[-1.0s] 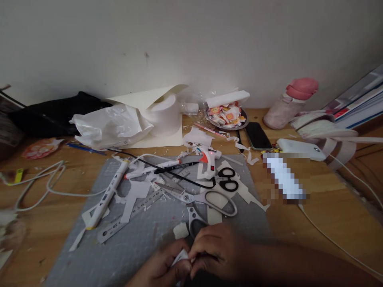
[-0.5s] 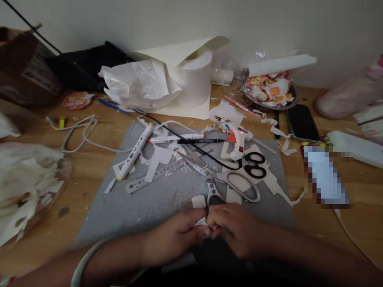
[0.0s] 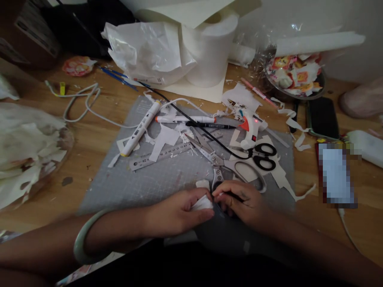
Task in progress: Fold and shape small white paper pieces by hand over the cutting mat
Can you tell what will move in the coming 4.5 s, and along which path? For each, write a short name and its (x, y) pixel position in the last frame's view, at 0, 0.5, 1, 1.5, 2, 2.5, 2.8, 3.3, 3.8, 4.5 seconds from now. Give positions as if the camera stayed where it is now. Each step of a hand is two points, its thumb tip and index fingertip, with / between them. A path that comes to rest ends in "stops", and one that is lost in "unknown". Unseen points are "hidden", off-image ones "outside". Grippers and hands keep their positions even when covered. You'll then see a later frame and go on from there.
folded white tissue paper: (203, 204) (205, 202) (204, 203) (205, 211) (207, 216) (205, 215) (209, 213) (208, 222) (207, 228) (207, 227)
left hand: (218, 212)/(210, 215) (217, 206)/(203, 221) (217, 209)/(204, 220) (218, 217)/(203, 236) (217, 222)/(207, 234) (215, 223)/(210, 230) (214, 213)/(207, 229) (213, 227)/(211, 223) (219, 243)/(212, 234) (220, 245)/(211, 229)
right hand: (217, 195)/(212, 200) (217, 205)/(208, 204) (215, 220)/(205, 204) (218, 211)/(212, 220) (220, 211)/(216, 219) (234, 202)/(224, 207) (222, 215)/(220, 216) (215, 227)/(217, 234) (227, 229)/(235, 230) (215, 233)/(221, 240)

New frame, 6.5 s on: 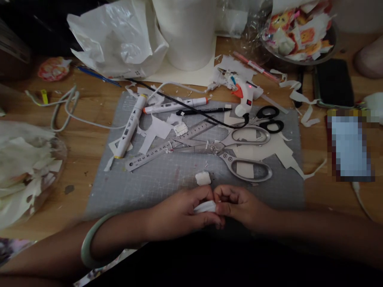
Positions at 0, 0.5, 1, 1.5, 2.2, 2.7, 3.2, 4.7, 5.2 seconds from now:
folded white tissue paper: (206, 207) (206, 209) (207, 213) (208, 216) (207, 215) (208, 214) (207, 213) (208, 218) (208, 214)
left hand: (222, 220)/(216, 217) (221, 223)/(220, 219) (220, 227)/(221, 220) (219, 232)/(220, 223) (218, 228)/(219, 223) (220, 230)/(221, 223) (220, 228)/(219, 222) (219, 232)/(214, 231) (219, 226)/(211, 230)
right hand: (214, 208)/(218, 209) (218, 206)/(220, 202) (221, 204)/(225, 205) (226, 206)/(229, 211) (213, 223)/(221, 216) (215, 214)/(221, 213) (214, 216)/(223, 211) (213, 221)/(219, 218) (220, 217)/(224, 208)

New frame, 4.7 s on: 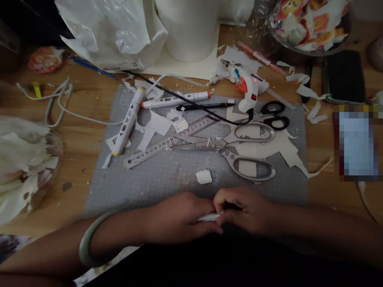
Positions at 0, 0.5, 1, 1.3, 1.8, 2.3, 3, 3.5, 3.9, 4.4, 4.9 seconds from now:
folded white tissue paper: (209, 218) (209, 214) (211, 217) (212, 204) (213, 210) (212, 217) (212, 212) (211, 208) (211, 206) (212, 214) (211, 200)
left hand: (221, 232)/(216, 231) (221, 227)/(213, 230) (225, 231)/(219, 235) (226, 215)/(222, 220) (225, 223)/(227, 223) (225, 229)/(217, 233) (224, 224)/(220, 228) (223, 219)/(220, 223) (223, 220)/(224, 220) (222, 222)/(230, 223) (221, 208)/(219, 221)
right hand: (214, 221)/(221, 218) (222, 218)/(226, 208) (217, 218)/(226, 219) (229, 190)/(231, 196) (227, 204)/(230, 209) (220, 217)/(228, 218) (229, 211)/(233, 213) (229, 205)/(229, 207) (228, 207)/(229, 208) (219, 211)/(223, 208) (228, 187)/(232, 196)

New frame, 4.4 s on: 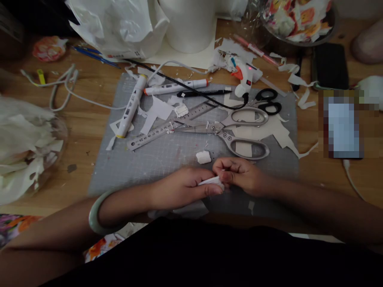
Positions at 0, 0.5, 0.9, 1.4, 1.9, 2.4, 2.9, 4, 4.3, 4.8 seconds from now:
folded white tissue paper: (212, 183) (211, 172) (205, 169) (208, 172) (207, 183) (211, 190) (213, 193) (214, 190) stops
left hand: (222, 188)/(229, 193) (220, 174)/(219, 190) (220, 159)/(210, 180) (222, 173)/(213, 187) (222, 201)/(205, 196) (221, 199)/(201, 202) (219, 201)/(198, 207) (219, 197)/(202, 205) stops
right hand: (219, 173)/(222, 178) (226, 155)/(230, 166) (221, 163)/(223, 169) (217, 177)/(218, 172) (227, 177)/(225, 176) (219, 198)/(222, 185) (231, 195)/(234, 185) (230, 187)/(229, 185) (222, 201)/(226, 186) (233, 187)/(233, 182)

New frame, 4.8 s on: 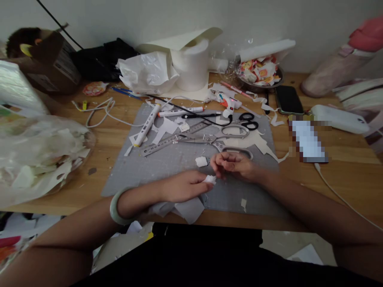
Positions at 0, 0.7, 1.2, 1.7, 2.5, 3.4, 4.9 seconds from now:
folded white tissue paper: (209, 180) (209, 180) (210, 182) (209, 183) (210, 186) (211, 202) (208, 199)
left hand: (214, 186)/(199, 192) (217, 187)/(201, 193) (218, 187)/(199, 193) (219, 188)/(198, 194) (218, 189)/(198, 196) (215, 212)/(198, 212) (213, 211)/(195, 209)
right hand: (221, 169)/(223, 173) (218, 171)/(216, 177) (217, 176)/(218, 180) (213, 184)/(217, 183) (216, 187)/(219, 184) (226, 203)/(226, 195) (221, 197)/(223, 190)

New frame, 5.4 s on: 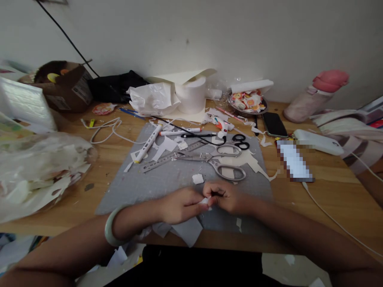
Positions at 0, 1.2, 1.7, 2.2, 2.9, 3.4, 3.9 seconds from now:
left hand: (212, 207)/(193, 213) (209, 204)/(193, 212) (207, 201)/(193, 210) (207, 198)/(194, 209) (208, 203)/(192, 210) stops
right hand: (209, 203)/(212, 203) (206, 205)/(209, 197) (207, 200)/(212, 194) (208, 194)/(212, 192) (208, 202)/(212, 199) (208, 201)/(211, 200) (217, 185)/(216, 193)

